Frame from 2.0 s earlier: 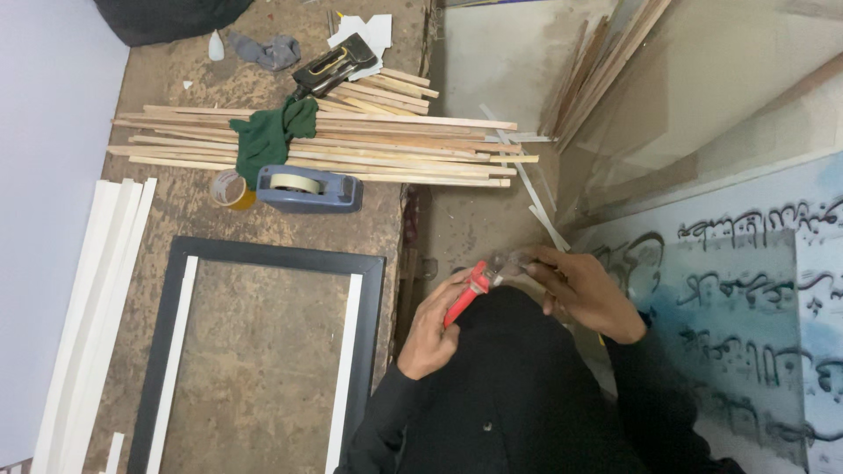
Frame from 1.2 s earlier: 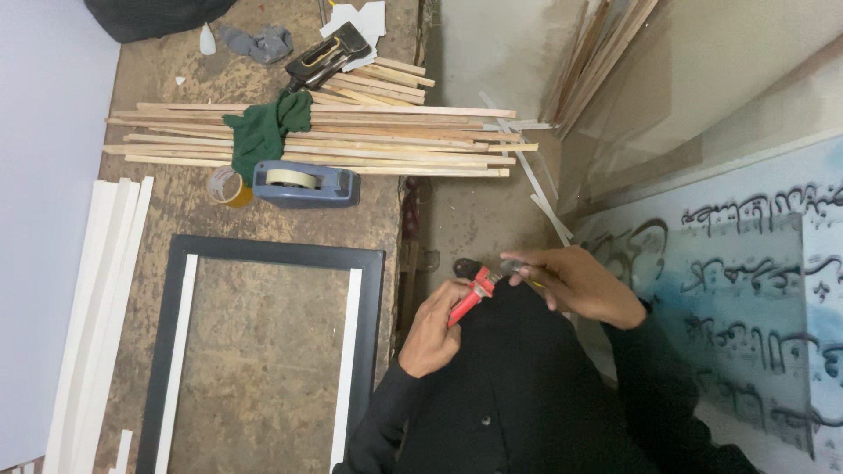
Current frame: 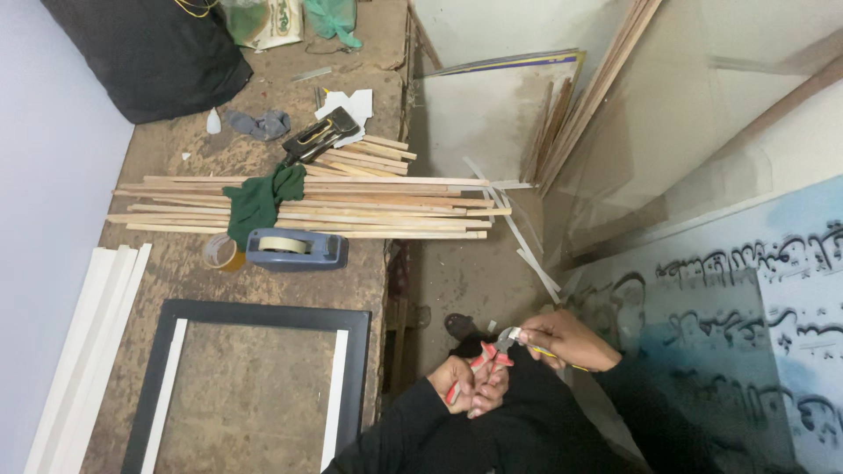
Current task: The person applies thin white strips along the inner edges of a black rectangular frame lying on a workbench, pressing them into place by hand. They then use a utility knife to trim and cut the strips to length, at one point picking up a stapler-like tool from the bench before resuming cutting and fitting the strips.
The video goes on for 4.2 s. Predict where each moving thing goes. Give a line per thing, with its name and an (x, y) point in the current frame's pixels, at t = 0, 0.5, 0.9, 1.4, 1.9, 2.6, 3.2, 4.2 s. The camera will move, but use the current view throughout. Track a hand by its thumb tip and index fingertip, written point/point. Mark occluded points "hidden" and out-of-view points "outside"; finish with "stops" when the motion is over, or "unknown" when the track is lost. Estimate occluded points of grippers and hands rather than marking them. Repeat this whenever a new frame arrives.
red-handled pliers: (490, 354) (487, 344) (502, 332) (502, 333) (304, 180) (269, 143) stops
yellow utility knife: (543, 350) (565, 327) (558, 322) (565, 320) (500, 299) (347, 309) (330, 357) (338, 386)
black staple gun: (321, 136) (321, 136) (321, 136) (321, 136) (321, 136) (321, 136) (321, 136) (346, 132)
left hand: (458, 388)/(488, 378) (480, 365)/(499, 338) (485, 360)/(509, 333) (483, 366)/(502, 343) (321, 167)/(306, 159) (360, 317)/(350, 303) (335, 358)/(332, 347) (342, 382)/(341, 380)
right hand: (522, 336)/(530, 350) (544, 301)/(541, 315) (534, 301)/(527, 285) (553, 289)/(555, 278) (501, 268)/(489, 262) (333, 289)/(320, 288) (309, 270)/(290, 258) (298, 168)/(290, 167)

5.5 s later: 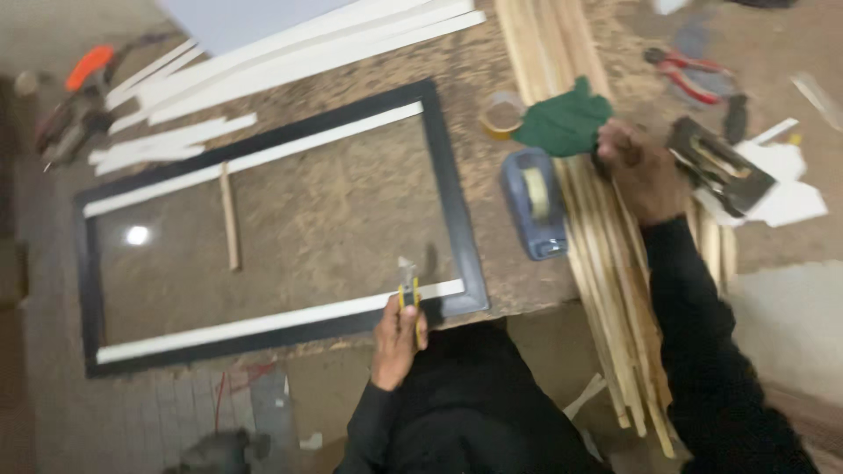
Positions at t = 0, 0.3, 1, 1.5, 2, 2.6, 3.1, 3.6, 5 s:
yellow utility knife: (408, 292) (379, 303) (243, 292) (221, 284) (236, 271) (230, 218) (239, 199) (240, 198) (217, 210)
short wooden stick: (230, 217) (230, 217) (230, 217) (239, 217) (247, 217) (247, 218) (253, 207) (257, 207) (254, 222)
left hand: (410, 306)/(418, 303) (379, 307)/(391, 310) (257, 309)/(241, 285) (228, 296)/(223, 278) (239, 282)/(236, 267) (237, 233)/(219, 215) (247, 211)/(231, 195) (249, 212)/(232, 197) (220, 220)/(210, 200)
right hand: (606, 149)/(607, 131) (405, 273)/(397, 254) (278, 263)/(279, 254) (256, 230)/(245, 184) (262, 236)/(254, 183) (266, 244)/(254, 182) (279, 237)/(252, 185) (281, 239)/(256, 185) (271, 244)/(252, 185)

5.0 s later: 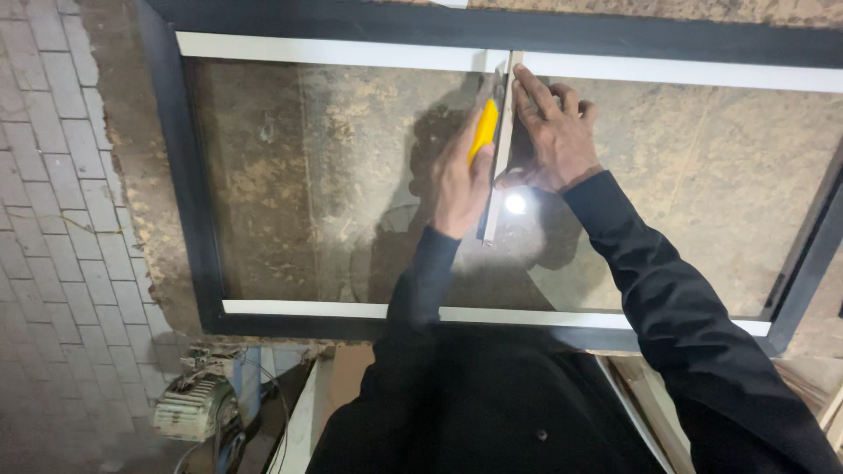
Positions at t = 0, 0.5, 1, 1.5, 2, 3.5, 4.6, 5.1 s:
yellow utility knife: (485, 128) (462, 240) (477, 301) (495, 310) (495, 308) (489, 301) (496, 291) (497, 282)
left hand: (486, 147)/(477, 104) (458, 247)/(477, 208) (463, 285)/(523, 280) (490, 298)/(515, 304) (493, 296)/(504, 316) (486, 283)/(506, 287) (498, 286)/(514, 280) (517, 304)/(519, 272)
right hand: (511, 188)/(521, 85) (507, 168)/(499, 116) (516, 233)/(510, 210) (516, 259)/(511, 241) (516, 263)/(509, 245) (522, 246)/(514, 228) (522, 252)/(516, 232) (526, 241)/(514, 230)

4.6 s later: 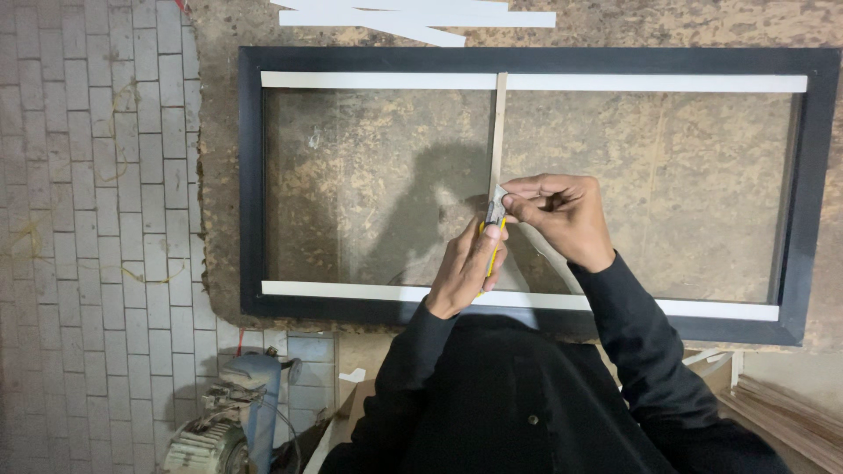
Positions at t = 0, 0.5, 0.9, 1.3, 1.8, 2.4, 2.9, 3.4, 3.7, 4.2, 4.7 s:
yellow utility knife: (493, 237) (493, 227) (490, 232) (490, 229) (473, 195) (483, 116) (495, 113) (495, 110) (497, 102) (496, 104) (492, 126)
short wooden stick: (497, 141) (497, 141) (497, 141) (497, 141) (497, 141) (496, 138) (501, 119) (500, 122) (495, 176) (495, 178) (499, 139)
left hand: (492, 225)/(509, 232) (507, 232)/(512, 221) (516, 250)/(509, 219) (514, 254)/(502, 217) (476, 211)/(457, 174) (490, 131)/(475, 106) (499, 129)/(484, 105) (498, 124)/(487, 100) (499, 119)/(491, 102) (498, 123)/(486, 104) (491, 147)/(483, 122)
right hand: (511, 200)/(506, 184) (514, 190)/(505, 187) (514, 191)/(508, 194) (516, 189)/(508, 192) (512, 155)/(510, 153) (504, 164)/(506, 101) (517, 176)/(507, 106) (511, 180)/(507, 107) (508, 188)/(509, 107) stops

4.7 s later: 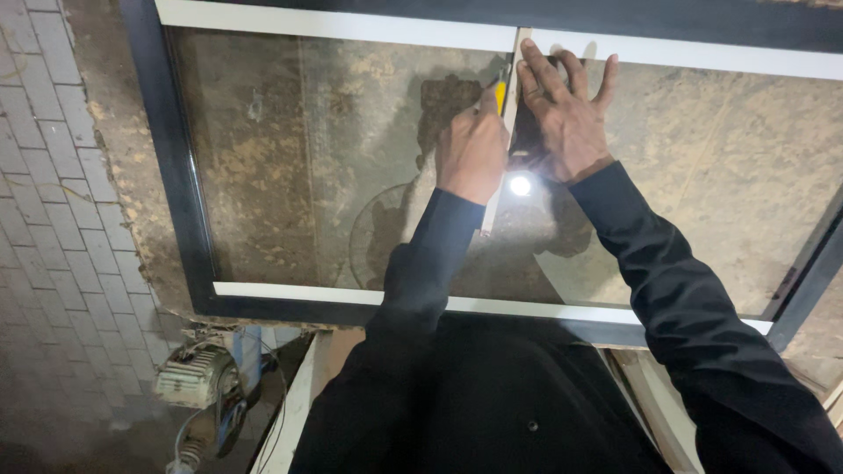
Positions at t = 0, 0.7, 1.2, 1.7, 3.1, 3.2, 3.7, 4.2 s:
yellow utility knife: (501, 92) (505, 74) (502, 86) (510, 78) (510, 81) (510, 83) (508, 90) (503, 104)
short wooden stick: (508, 128) (512, 110) (510, 92) (516, 69) (519, 73) (518, 73) (514, 85) (510, 95)
left hand: (496, 123)/(488, 83) (507, 104)/(490, 61) (506, 123)/(485, 72) (512, 117)/(496, 67) (507, 129)/(493, 71) (507, 130)/(493, 74) (503, 139)/(490, 86) (500, 152)/(486, 101)
right hand: (507, 170)/(525, 65) (518, 168)/(527, 65) (518, 174)/(527, 71) (526, 170)/(523, 80) (524, 181)/(522, 85) (523, 178)/(522, 85) (523, 178)/(523, 85) (518, 185)/(524, 85)

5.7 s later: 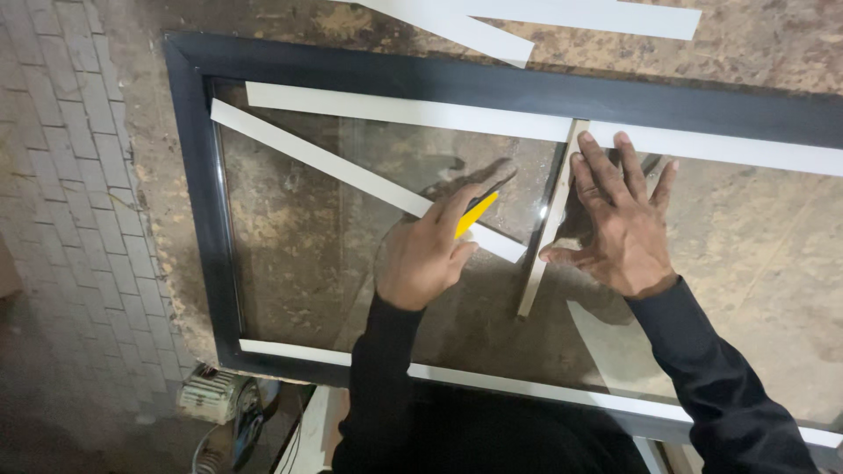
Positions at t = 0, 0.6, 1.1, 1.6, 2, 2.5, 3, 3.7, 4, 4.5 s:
yellow utility knife: (477, 213) (561, 174) (562, 173) (565, 174) (562, 180) (559, 185) (550, 185) (546, 243) (450, 141) (484, 162)
short wooden stick: (552, 219) (570, 196) (573, 195) (576, 192) (571, 201) (568, 205) (568, 204) (583, 202) (495, 71) (397, 52)
left hand: (471, 237)/(473, 179) (557, 223)/(545, 165) (561, 221)/(544, 163) (559, 225)/(548, 163) (555, 235)/(547, 175) (552, 239)/(540, 177) (549, 227)/(534, 171) (549, 259)/(530, 216) (459, 167)/(435, 125) (501, 167)/(474, 129)
right hand: (545, 264)/(577, 160) (562, 266)/(580, 168) (561, 267)/(578, 174) (567, 274)/(576, 170) (566, 279)/(579, 172) (563, 276)/(578, 175) (555, 267)/(580, 173) (601, 220)/(618, 172) (567, 212)/(585, 159) (563, 214)/(585, 158)

